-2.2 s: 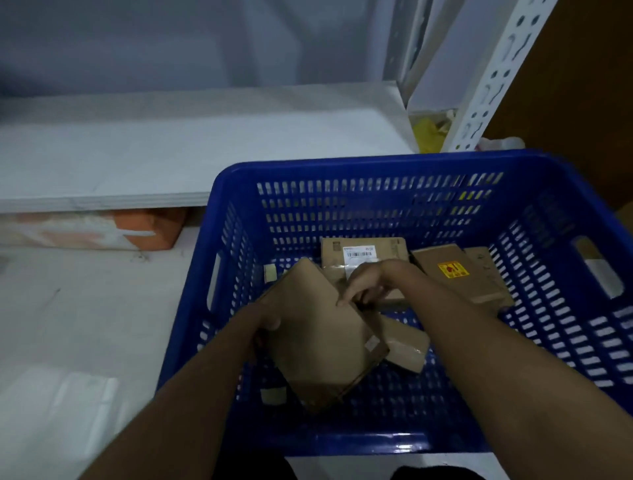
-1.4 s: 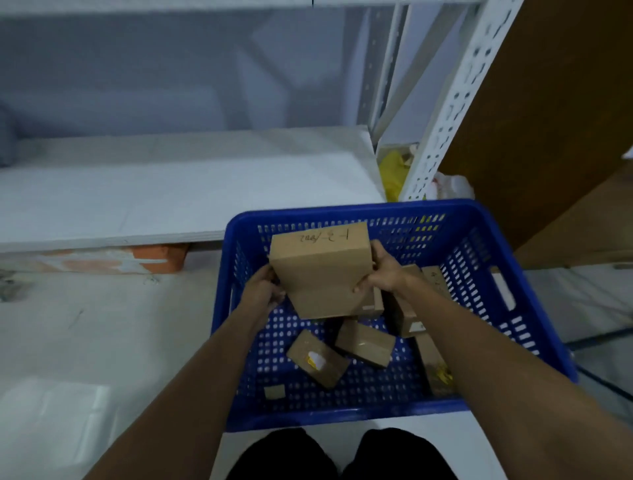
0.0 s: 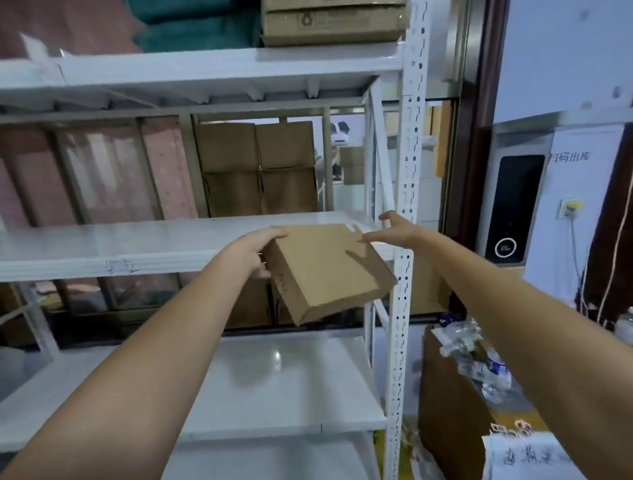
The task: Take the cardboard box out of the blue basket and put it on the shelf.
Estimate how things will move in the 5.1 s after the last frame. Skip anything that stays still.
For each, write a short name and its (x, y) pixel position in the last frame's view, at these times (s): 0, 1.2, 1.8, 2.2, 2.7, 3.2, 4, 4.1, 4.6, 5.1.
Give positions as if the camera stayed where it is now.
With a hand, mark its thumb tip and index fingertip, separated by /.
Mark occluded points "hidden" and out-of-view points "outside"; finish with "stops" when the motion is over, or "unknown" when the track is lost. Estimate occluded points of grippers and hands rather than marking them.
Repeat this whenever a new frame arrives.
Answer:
flat cardboard box marked 1-3-1002: (326, 271) (41, 243) outside outside outside outside outside outside outside hidden
left hand: (296, 233)/(280, 244) outside outside outside outside outside outside outside outside (29, 315)/(54, 290)
right hand: (357, 238)/(378, 218) (88, 215)/(98, 225) outside outside outside outside outside outside outside (46, 344)/(115, 310)

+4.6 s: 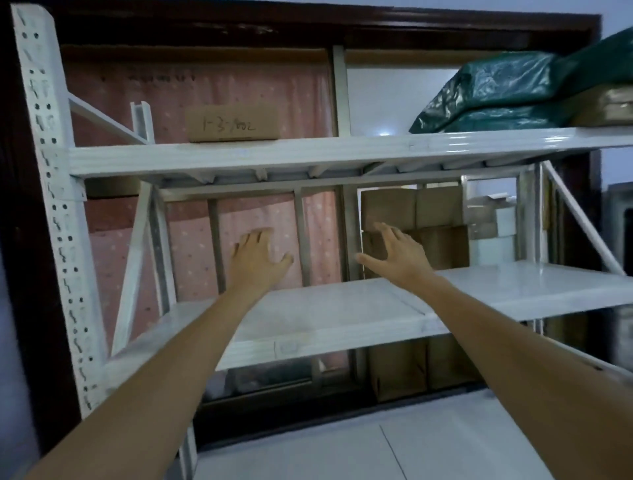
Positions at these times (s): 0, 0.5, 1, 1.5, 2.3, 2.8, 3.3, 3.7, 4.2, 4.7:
left hand: (290, 253)/(270, 229) (574, 377)/(524, 351) outside outside outside outside outside outside outside outside
right hand: (356, 253)/(376, 223) outside outside outside outside outside outside outside outside outside

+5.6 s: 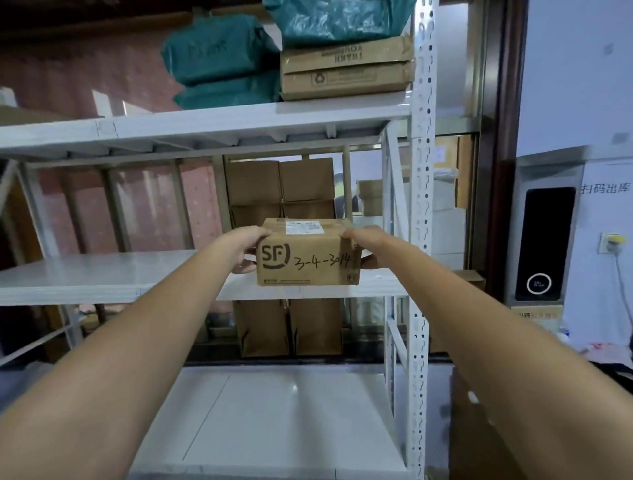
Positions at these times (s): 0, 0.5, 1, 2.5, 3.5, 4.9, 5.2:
SF cardboard box marked 3-4-3014: (308, 252) (292, 255) (294, 257) hidden hidden (292, 256) (292, 256)
small cardboard box marked 2-3-8160: outside outside outside outside outside (388, 347) (387, 345)
left hand: (272, 236)/(270, 246) (259, 237)/(261, 246) (253, 238)/(259, 253) outside outside (368, 319)/(361, 332) (372, 312)/(356, 323)
right hand: (342, 231)/(348, 240) (316, 238)/(325, 242) (319, 233)/(336, 245) outside outside (405, 332)/(404, 339) (407, 332)/(404, 339)

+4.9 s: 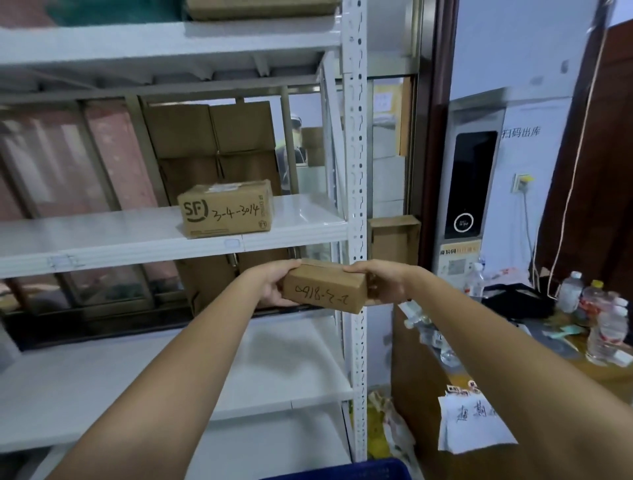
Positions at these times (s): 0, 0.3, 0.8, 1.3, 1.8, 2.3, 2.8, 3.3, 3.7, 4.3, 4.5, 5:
small cardboard box marked 2-3-8160: (324, 287) (325, 285) (326, 281) (304, 261) (145, 291) outside outside outside outside stops
left hand: (306, 263)/(301, 277) (309, 256)/(295, 269) (358, 216)/(324, 220) (279, 242)/(274, 256) (133, 263)/(130, 278) outside outside outside outside outside outside outside
right hand: (340, 271)/(341, 279) (341, 271)/(341, 279) (322, 263)/(329, 250) (324, 250)/(322, 247) (189, 268)/(191, 265) outside outside outside outside/(20, 17) outside/(15, 8) outside (11, 238)/(46, 212)

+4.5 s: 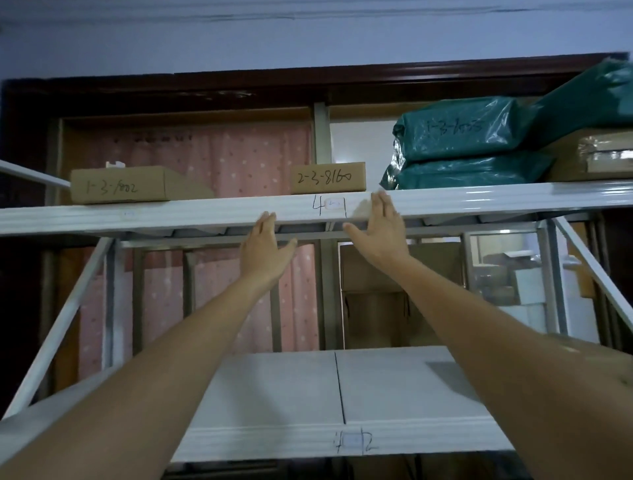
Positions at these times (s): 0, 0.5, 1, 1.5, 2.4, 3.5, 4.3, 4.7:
left hand: (293, 238)/(271, 211) (363, 401)/(345, 362) outside outside outside outside outside outside
right hand: (345, 222)/(374, 193) (434, 431)/(441, 385) outside outside unknown

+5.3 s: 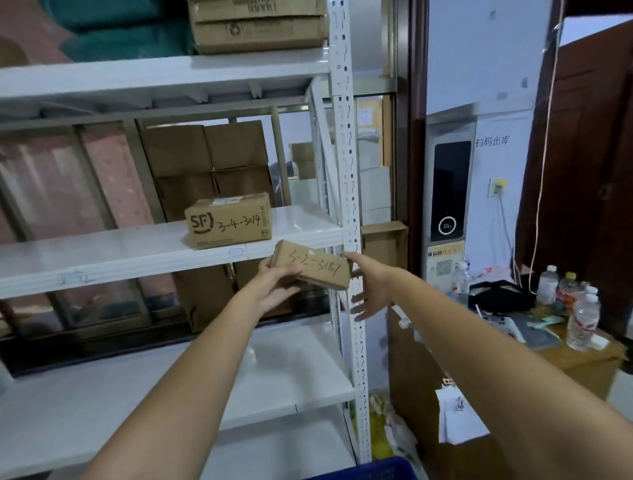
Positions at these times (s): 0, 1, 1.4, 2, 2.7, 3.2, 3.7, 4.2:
small cardboard box with yellow sticker marked 3-2-5187: (311, 265) outside outside outside outside outside stops
left hand: (303, 272)/(285, 256) outside outside outside outside outside outside outside/(29, 326)
right hand: (338, 256)/(341, 281) outside/(11, 302) outside outside outside outside outside (1, 373)/(77, 348)

